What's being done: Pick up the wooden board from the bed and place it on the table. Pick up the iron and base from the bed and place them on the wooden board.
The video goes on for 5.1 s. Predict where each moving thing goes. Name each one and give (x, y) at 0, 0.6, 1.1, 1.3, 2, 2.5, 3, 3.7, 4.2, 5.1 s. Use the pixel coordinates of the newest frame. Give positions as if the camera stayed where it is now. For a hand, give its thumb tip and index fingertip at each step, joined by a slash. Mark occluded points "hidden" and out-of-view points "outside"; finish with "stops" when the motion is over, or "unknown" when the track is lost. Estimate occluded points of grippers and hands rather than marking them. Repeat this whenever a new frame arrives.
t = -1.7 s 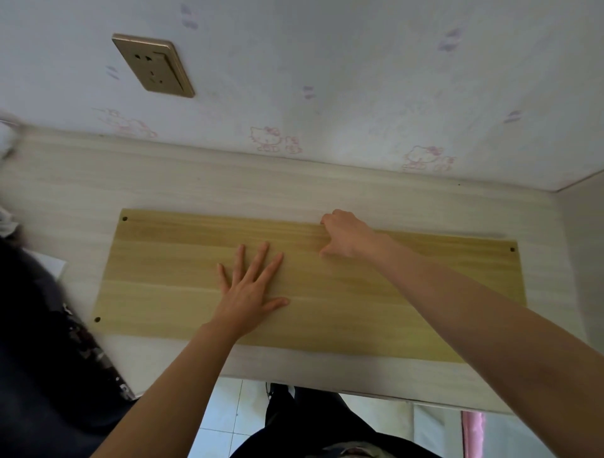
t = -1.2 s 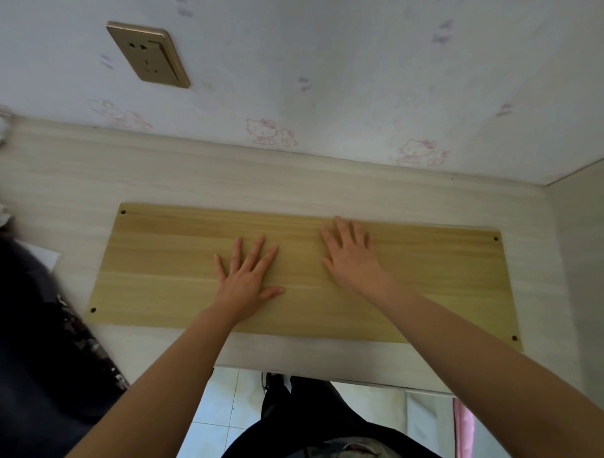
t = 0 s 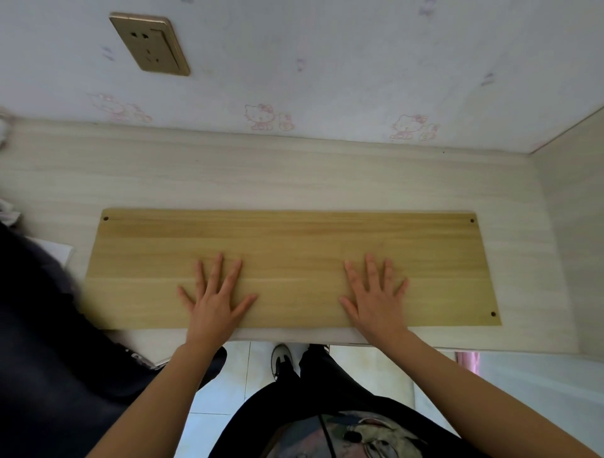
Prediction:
left hand: (255, 294)/(238, 260) (248, 287)/(233, 252) (247, 284)/(230, 253) (247, 298)/(233, 269) (285, 405)/(295, 376) outside outside outside outside outside
right hand: (341, 296)/(351, 267) (332, 292)/(345, 264) (334, 290)/(345, 257) (334, 303)/(348, 274) (346, 451)/(367, 418) outside outside outside outside outside

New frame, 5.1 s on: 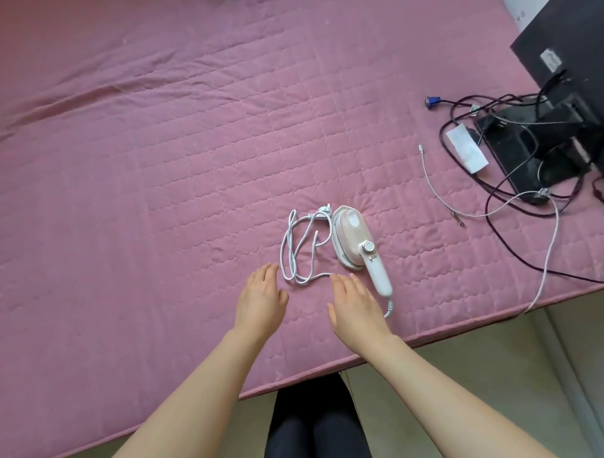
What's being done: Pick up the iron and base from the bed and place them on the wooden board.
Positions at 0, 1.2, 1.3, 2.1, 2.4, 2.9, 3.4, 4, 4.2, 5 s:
small cream iron: (360, 243) (360, 243) (360, 243) (359, 241) (358, 240) (357, 237) (341, 247) (244, 306) (196, 360) outside
white oval iron base: (342, 250) (342, 250) (342, 250) (342, 250) (338, 241) (335, 247) (287, 257) (154, 347) (94, 448) outside
white plug with cord: (323, 212) (320, 218) (319, 222) (325, 216) (325, 214) (322, 215) (253, 265) (70, 400) outside outside
left hand: (279, 287)/(273, 262) (289, 250)/(285, 243) (290, 256)/(287, 250) (340, 250)/(336, 254) (338, 250)/(336, 253) (329, 252)/(325, 253) (268, 275)/(266, 282) (121, 407)/(128, 421) outside outside
right hand: (330, 302)/(334, 272) (329, 291)/(322, 284) (327, 292)/(322, 282) (361, 264)/(385, 248) (356, 263)/(374, 250) (366, 262)/(374, 250) (354, 287)/(358, 259) (274, 388)/(268, 342) outside/(216, 411) outside

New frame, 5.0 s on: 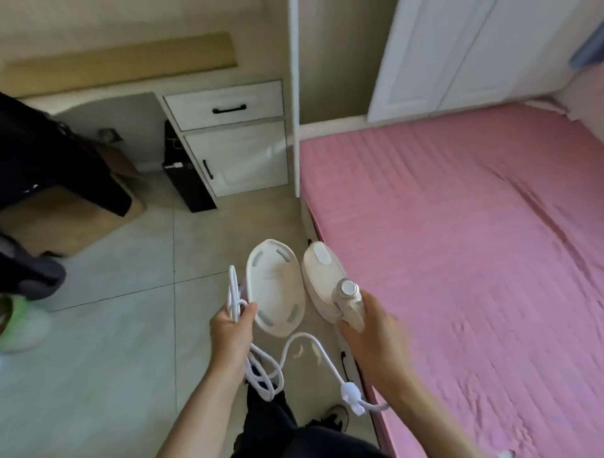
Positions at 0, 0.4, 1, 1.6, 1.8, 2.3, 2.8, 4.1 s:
small cream iron: (332, 283) (257, 232) (225, 173) (214, 107) (213, 96) (221, 81) (240, 82) (239, 94)
white oval iron base: (276, 287) (173, 240) (130, 158) (135, 75) (131, 55) (138, 30) (173, 42) (195, 50)
white plug with cord: (236, 295) (132, 254) (95, 168) (107, 81) (103, 58) (114, 26) (153, 35) (164, 31)
left hand: (253, 301)/(254, 296) (155, 259)/(153, 266) (115, 171)/(115, 172) (123, 82)/(124, 86) (119, 60)/(119, 64) (126, 29)/(125, 33) (161, 39)/(160, 44) (161, 39)/(162, 44)
right hand: (347, 320)/(348, 300) (231, 245)/(240, 226) (187, 151)/(198, 143) (179, 59)/(188, 44) (172, 44)/(183, 29) (164, 18)/(180, 8) (188, 14)/(201, 5) (192, 21)/(205, 14)

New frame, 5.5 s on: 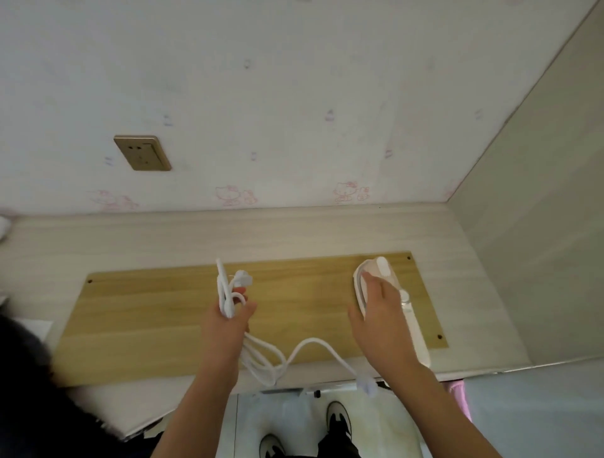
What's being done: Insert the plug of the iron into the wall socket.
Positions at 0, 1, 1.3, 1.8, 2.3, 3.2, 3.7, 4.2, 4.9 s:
white plug with cord: (241, 280) (76, 309) (27, 259) (105, 180) (124, 185) (139, 171) (140, 171) (138, 165) (138, 164)
left hand: (253, 302)/(248, 299) (92, 296)/(112, 295) (73, 260)/(86, 244) (124, 222)/(141, 218) (90, 219)/(96, 204) (133, 178)/(129, 174) (135, 178)/(131, 171) (131, 168)/(127, 159) (129, 169)/(130, 159)
right hand: (352, 302)/(362, 274) (260, 303)/(252, 319) (273, 292)/(269, 304) (208, 221)/(202, 232) (130, 189)/(122, 179) (139, 173)/(145, 165) (141, 174)/(137, 164) (140, 167)/(139, 161) (142, 165)/(140, 161)

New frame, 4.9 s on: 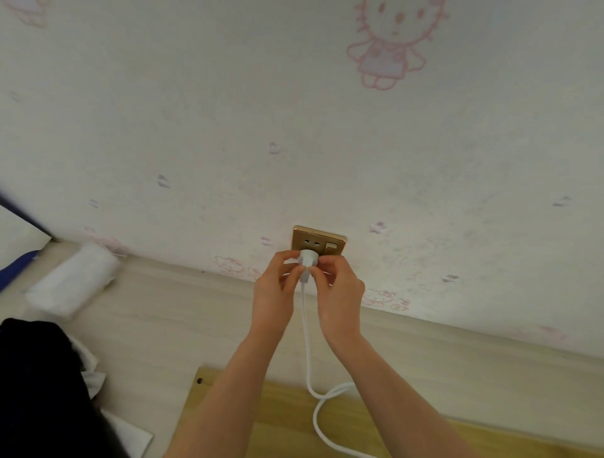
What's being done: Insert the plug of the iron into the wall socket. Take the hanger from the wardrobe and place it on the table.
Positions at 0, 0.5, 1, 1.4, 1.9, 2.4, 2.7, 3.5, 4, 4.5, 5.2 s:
left hand: (299, 265)/(302, 254) (296, 293)/(293, 282) (391, 452)/(380, 421) outside outside outside unknown
right hand: (316, 266)/(316, 261) (354, 304)/(359, 289) (455, 448)/(451, 409) outside outside unknown

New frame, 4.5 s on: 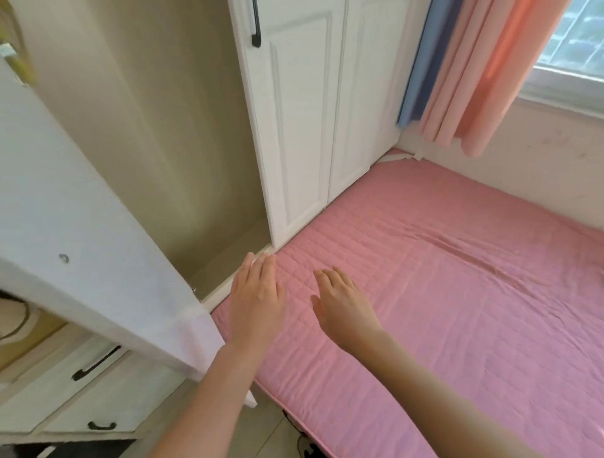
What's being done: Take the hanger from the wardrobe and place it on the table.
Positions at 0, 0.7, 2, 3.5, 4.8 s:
bunch of pink hangers: hidden outside (17, 7) (95, 43) outside
green and pink hanger pair: (19, 52) (19, 52) (37, 36) (118, 38) (354, 367)
left hand: (274, 284)/(270, 260) (160, 127)/(147, 109) (29, 29)/(26, 21) (105, 64)/(103, 50) outside
right hand: (313, 296)/(319, 271) (224, 121)/(220, 114) outside/(47, 18) (150, 21)/(140, 25) (421, 447)/outside

